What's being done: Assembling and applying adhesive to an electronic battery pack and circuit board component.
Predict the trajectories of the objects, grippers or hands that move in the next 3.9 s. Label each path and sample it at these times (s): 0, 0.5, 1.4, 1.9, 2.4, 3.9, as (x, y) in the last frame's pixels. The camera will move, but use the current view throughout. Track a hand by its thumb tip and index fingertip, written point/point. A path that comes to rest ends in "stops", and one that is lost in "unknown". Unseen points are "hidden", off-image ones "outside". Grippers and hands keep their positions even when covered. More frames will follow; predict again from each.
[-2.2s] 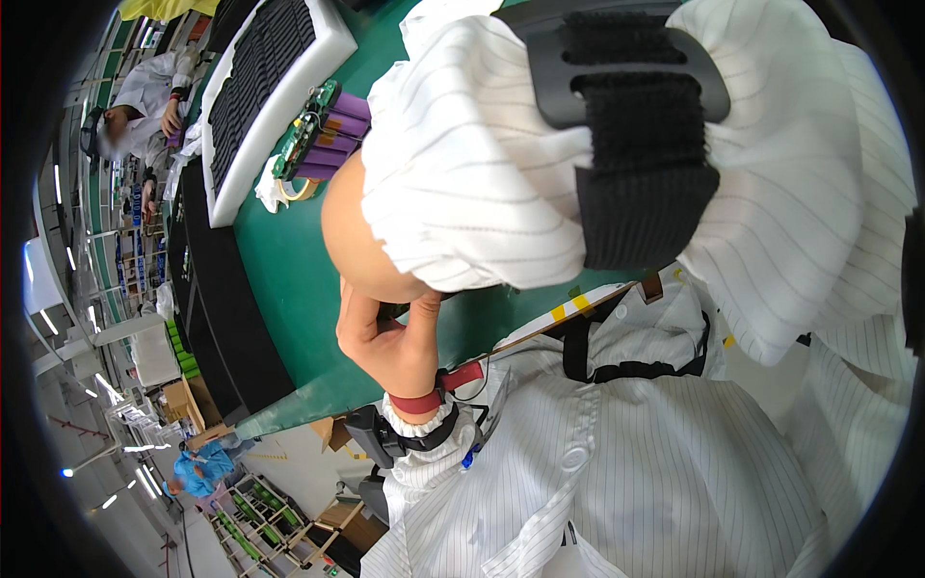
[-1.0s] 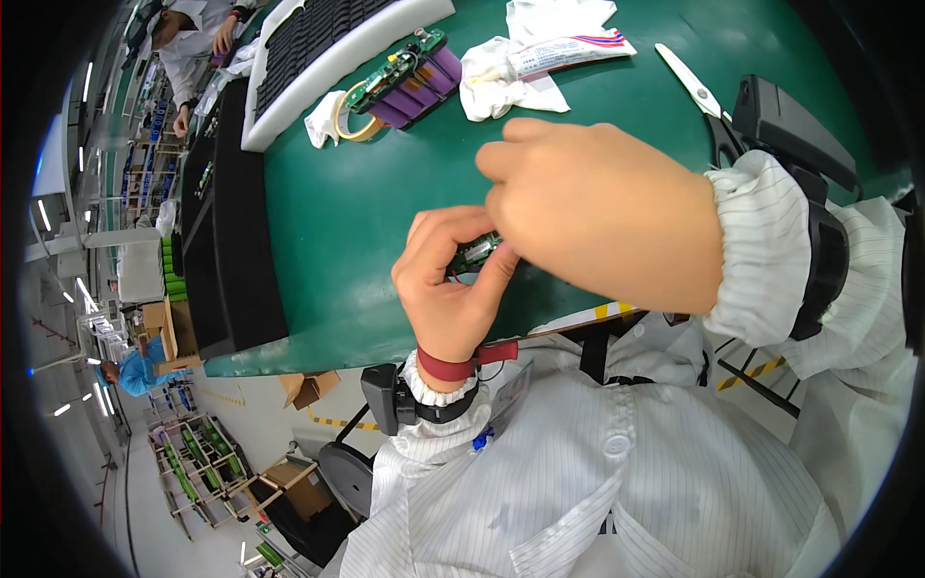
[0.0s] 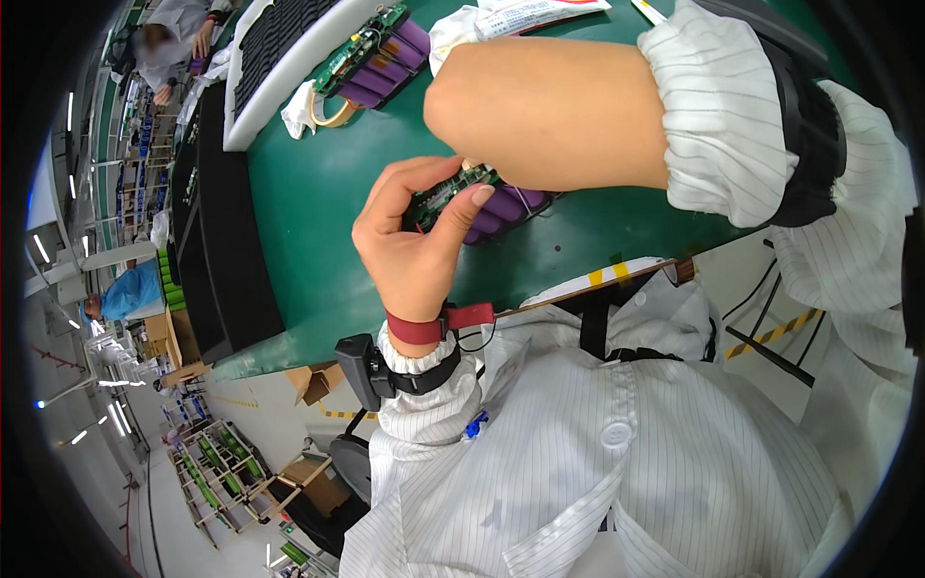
purple battery pack with green circuit board: (484, 202) (496, 207) (491, 209) (474, 210) (477, 217) (471, 176)
left hand: (484, 190)/(457, 169) (497, 208)/(464, 191) (499, 212)/(466, 198) (507, 246)/(452, 187) (521, 262)/(481, 203) (485, 204)/(441, 149)
right hand: (508, 134)/(497, 121) (527, 150)/(516, 137) (555, 161)/(542, 150) (554, 197)/(518, 177) (566, 205)/(529, 187) (758, 221)/(757, 204)

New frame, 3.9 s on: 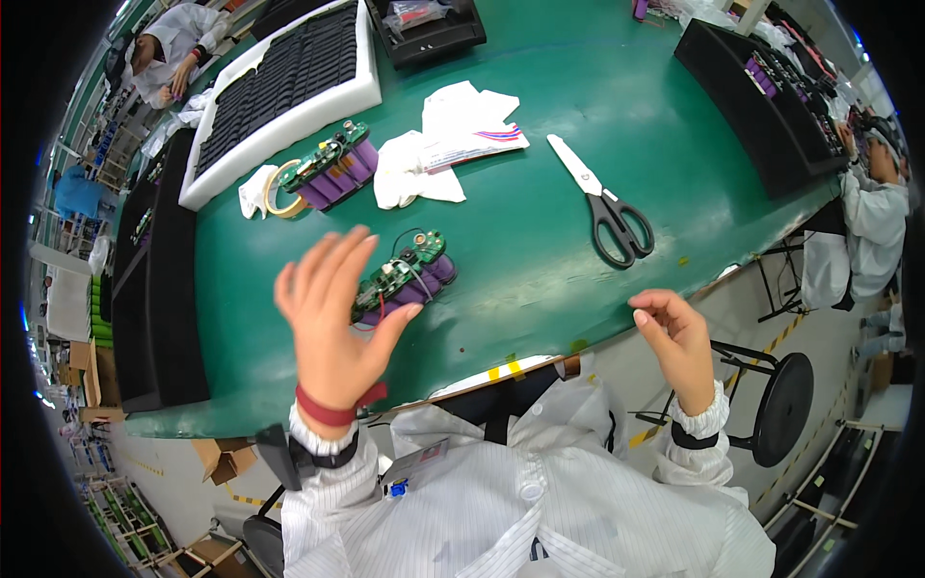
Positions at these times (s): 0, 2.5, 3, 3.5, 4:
black-handled scissors: (601, 199) (636, 356) (648, 365) (622, 213) (625, 211)
roll of amber tape: (569, 368) (589, 415) (593, 428) (617, 401) (623, 400)
left hand: (406, 307)/(378, 258) (585, 383)/(588, 377) (595, 395)/(599, 391) (623, 390)/(621, 367) (627, 387)/(622, 361)
right hand: (640, 312)/(639, 298) (671, 397)/(675, 338) (684, 390)/(688, 340) (664, 257)/(658, 230) (634, 377)/(621, 369)

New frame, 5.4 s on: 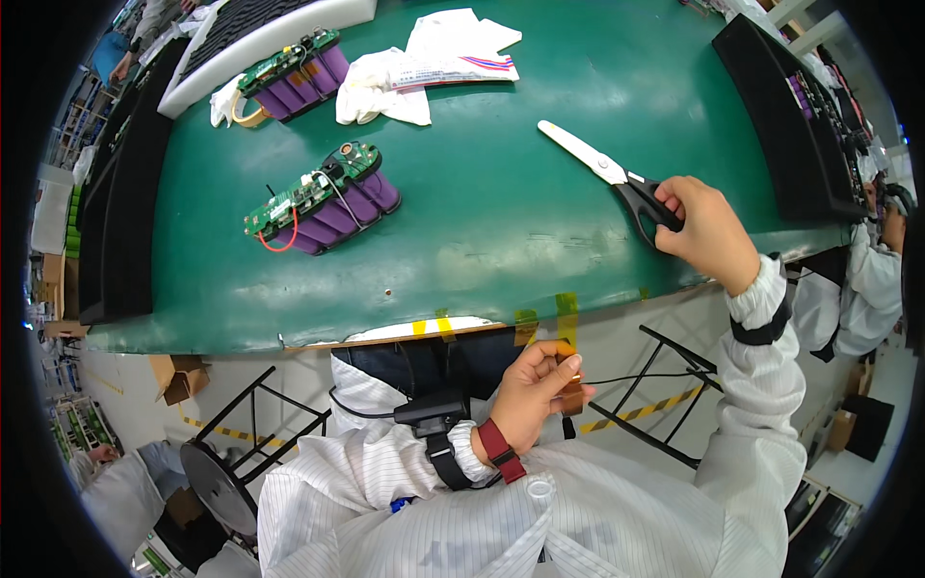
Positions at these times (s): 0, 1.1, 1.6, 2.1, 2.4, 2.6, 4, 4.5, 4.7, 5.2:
purple battery pack with green circuit board: (324, 201) (324, 201) (324, 201) (324, 201) (324, 201) (324, 201) (335, 213) (342, 210) (351, 206) (354, 213)
black-handled scissors: (622, 179) (639, 339) (663, 190) (645, 182) stops
roll of amber tape: (569, 390) (567, 390) (574, 411) (404, 421) (396, 407) (394, 395) hidden hidden hidden hidden
left hand: (573, 358)/(571, 352) (571, 358)/(574, 357) (586, 392)/(588, 391) (415, 381)/(420, 381) (413, 369)/(421, 350) (415, 364)/(417, 338) (316, 242)/(303, 206) (265, 256)/(267, 200) (322, 224)/(312, 186) (353, 226)/(329, 176)
right hand: (666, 226)/(671, 197) (666, 381)/(690, 345) (686, 239)/(691, 205) (424, 381)/(415, 350) (404, 342)/(407, 338) (404, 326)/(409, 325) (395, 226)/(396, 200) (460, 264)/(458, 235) (437, 237)/(436, 211) (405, 209)/(410, 183)

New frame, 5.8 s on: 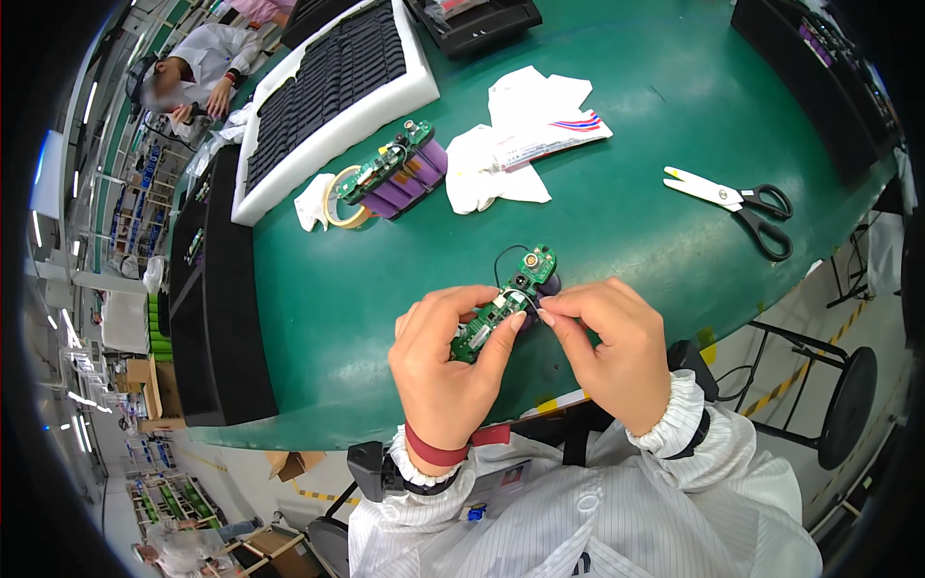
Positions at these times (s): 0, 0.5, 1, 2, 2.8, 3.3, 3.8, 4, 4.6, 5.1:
purple battery pack with green circuit board: (504, 305) (502, 307) (495, 301) (496, 288) (500, 287) (501, 289) (500, 289) (502, 289) (501, 283) (505, 280)
left hand: (511, 318)/(488, 298) (499, 318)/(480, 302) (495, 307)/(473, 295) (491, 270)/(471, 261) (489, 270)/(470, 261) (490, 272)/(468, 262) (481, 271)/(466, 268) (496, 282)/(470, 267) (496, 289)/(467, 271) (499, 292)/(469, 274)
right hand: (553, 316)/(559, 308) (540, 316)/(548, 311) (541, 315)/(541, 305) (538, 301)/(519, 281) (537, 299)/(527, 284) (534, 297)/(525, 278) (529, 303)/(526, 290) (535, 315)/(524, 288) (534, 285)/(526, 254) (531, 285)/(533, 272)

